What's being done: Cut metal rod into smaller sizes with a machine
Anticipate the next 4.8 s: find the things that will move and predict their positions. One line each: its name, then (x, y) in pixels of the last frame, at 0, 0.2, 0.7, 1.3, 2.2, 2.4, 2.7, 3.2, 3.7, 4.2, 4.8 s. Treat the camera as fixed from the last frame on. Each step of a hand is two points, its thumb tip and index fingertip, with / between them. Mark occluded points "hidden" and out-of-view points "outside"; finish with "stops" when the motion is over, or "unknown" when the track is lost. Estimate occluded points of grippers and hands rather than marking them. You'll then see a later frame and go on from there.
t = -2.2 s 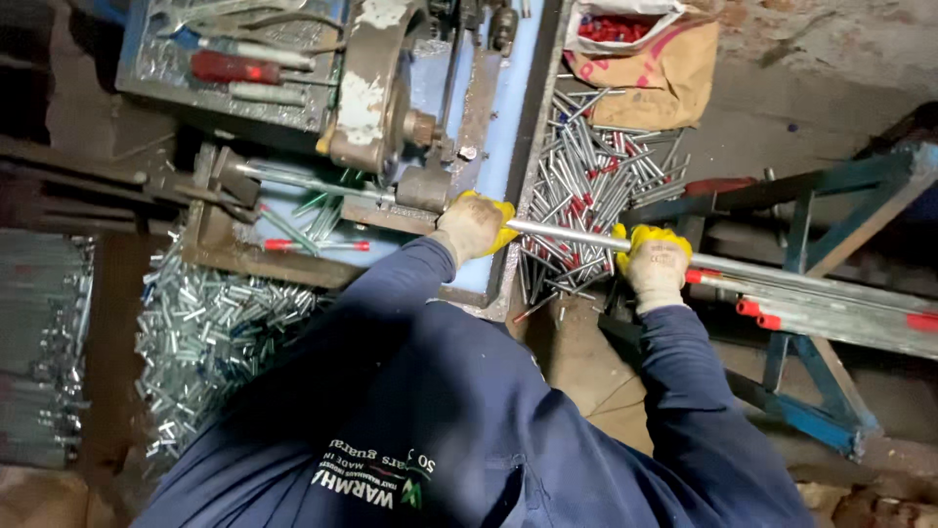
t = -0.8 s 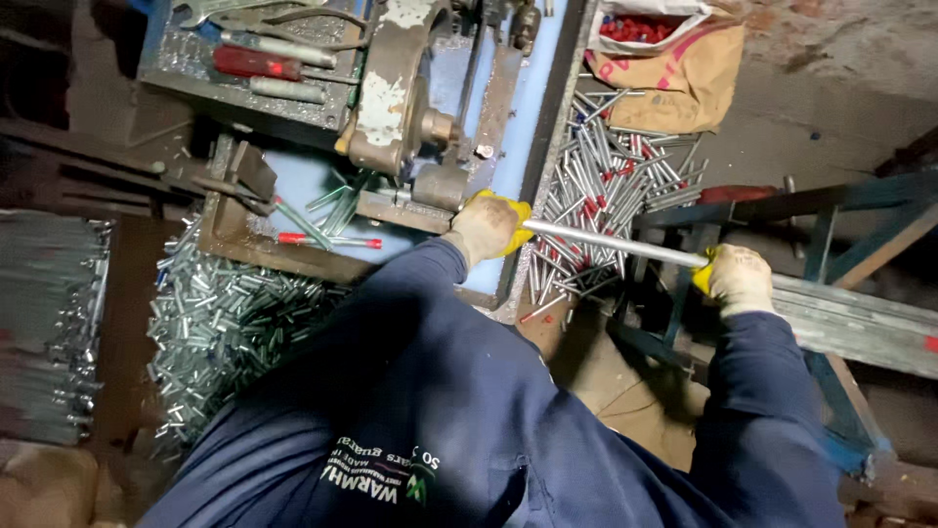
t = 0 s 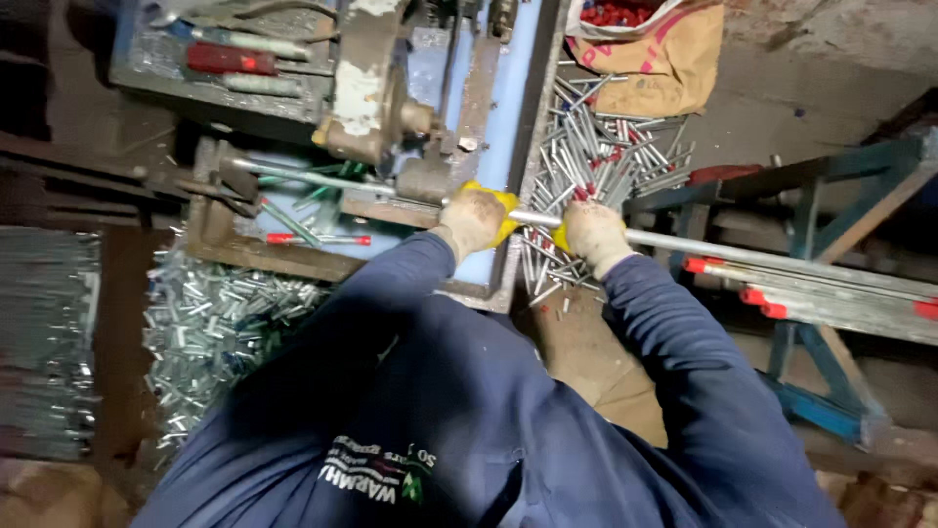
long silver metal rod: (601, 230) (591, 225) (573, 221) (593, 219) (583, 219) (590, 214) (628, 224) (597, 231) (591, 226) stops
right hand: (571, 221)/(571, 228) (575, 220)/(581, 224) (574, 215)/(574, 223) (636, 237)/(655, 229) (648, 226)/(646, 236) (640, 217)/(640, 221) (698, 241)/(703, 238) (594, 241)/(594, 235) (570, 212)/(576, 219) (570, 217)/(578, 223) (632, 238)/(652, 228)

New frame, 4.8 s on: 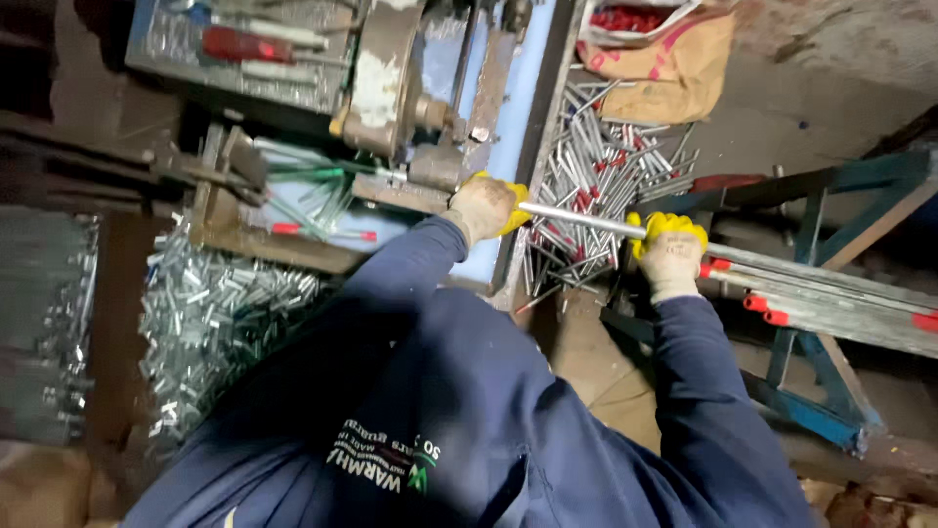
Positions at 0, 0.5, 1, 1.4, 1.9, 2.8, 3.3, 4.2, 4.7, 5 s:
long silver metal rod: (594, 223) (593, 228) (594, 222) (628, 228) (600, 237) (580, 225) (580, 216) (583, 223) (592, 215) (630, 231)
right hand: (633, 243)/(654, 234) (649, 239)/(650, 247) (640, 235)/(649, 238) (689, 251)/(694, 246) (625, 245)/(626, 244) (575, 225)/(575, 229) (580, 225)/(593, 219) (635, 235)/(637, 240) (643, 225)/(653, 229) (694, 256)/(705, 249)

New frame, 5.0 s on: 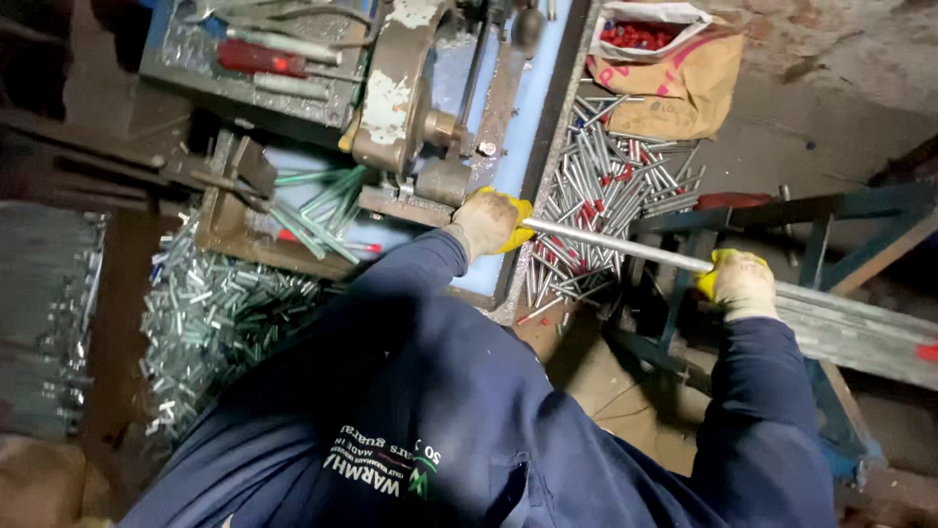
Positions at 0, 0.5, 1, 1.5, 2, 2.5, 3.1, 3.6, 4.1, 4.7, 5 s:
long silver metal rod: (638, 251) (603, 253) (592, 243) (584, 237) (600, 240) (599, 245) (604, 237) (634, 259) (598, 250) (581, 240) (581, 236)
right hand: (702, 278)/(712, 271) (584, 253)/(590, 254) (593, 240)/(600, 248) (587, 236)/(595, 241) (636, 253)/(661, 254) (660, 260)/(661, 267) (647, 255)/(654, 250) (688, 283)/(685, 280) (579, 238)/(580, 242) (578, 230)/(579, 240) (595, 232)/(600, 236)

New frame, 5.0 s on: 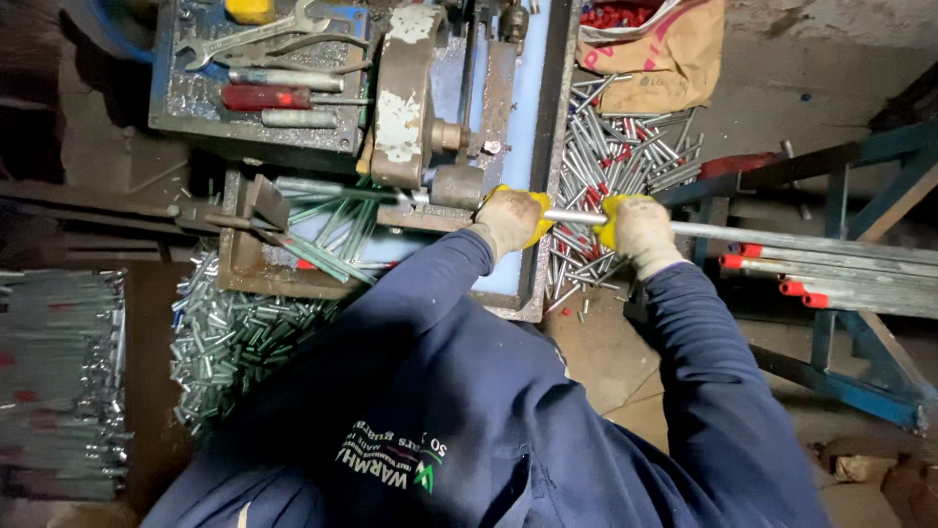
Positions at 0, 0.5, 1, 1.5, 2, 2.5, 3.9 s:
long silver metal rod: (601, 220) (622, 223) (613, 228) (617, 216) (656, 232) (624, 229) (624, 221)
right hand: (615, 214)/(620, 217) (675, 238)/(688, 228) (676, 231)/(676, 240) (675, 222)/(685, 225) (711, 243)/(713, 240) (602, 229)/(605, 228) (664, 232)/(675, 225)

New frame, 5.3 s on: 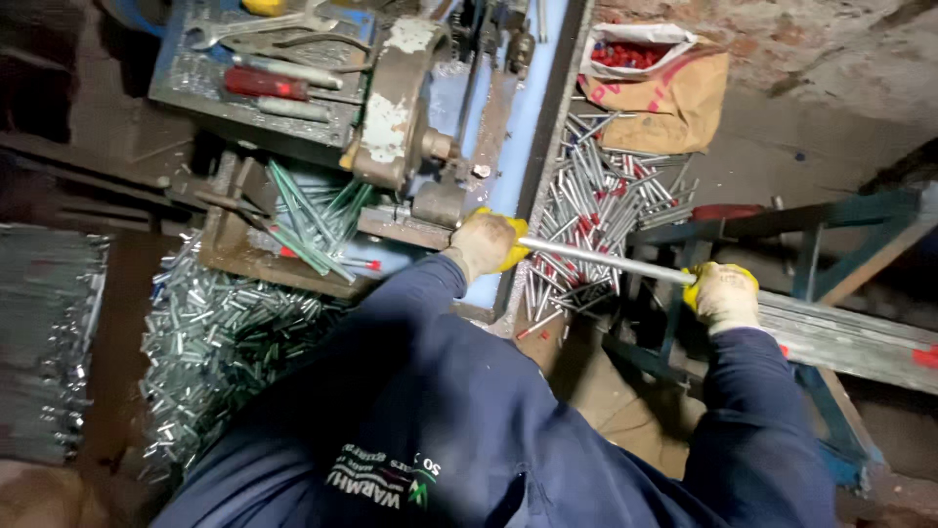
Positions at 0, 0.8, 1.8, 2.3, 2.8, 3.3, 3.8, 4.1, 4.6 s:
long silver metal rod: (630, 265) (599, 253) (609, 255) (599, 262) (595, 246) (635, 258) (600, 260) (595, 259) (589, 254)
right hand: (691, 284)/(695, 284) (579, 247)/(580, 257) (622, 267)/(639, 256) (625, 268)/(635, 271) (640, 260)/(645, 261) (693, 271)/(697, 277) (568, 259)/(569, 252) (569, 249)/(571, 257) (573, 251)/(575, 256)

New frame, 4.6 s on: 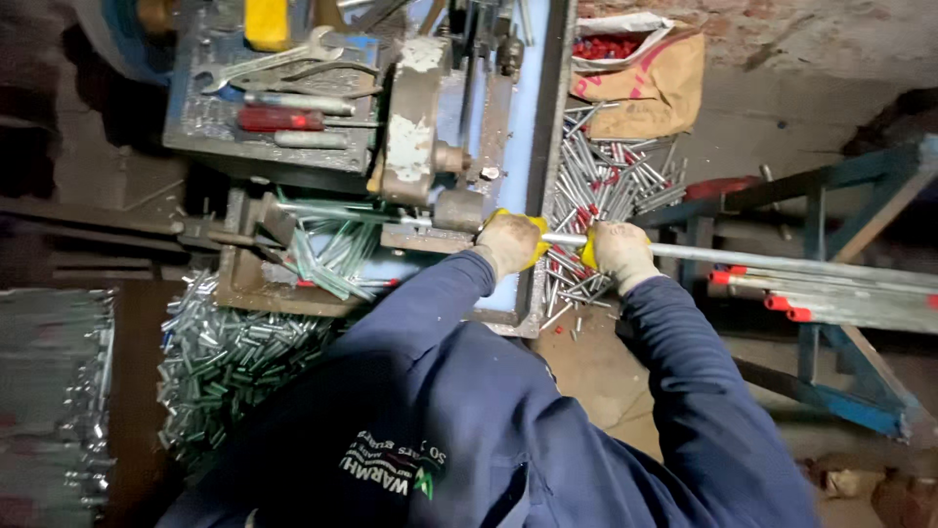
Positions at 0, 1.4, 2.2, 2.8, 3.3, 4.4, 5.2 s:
long silver metal rod: (608, 243) (620, 242) (656, 243) (614, 248) (601, 242) (609, 246) (611, 230)
right hand: (592, 242)/(594, 247) (673, 251)/(675, 252) (713, 248)/(713, 253) (592, 244)/(593, 247) (592, 235)/(596, 240) (652, 255)/(656, 253) (658, 240)/(668, 236)

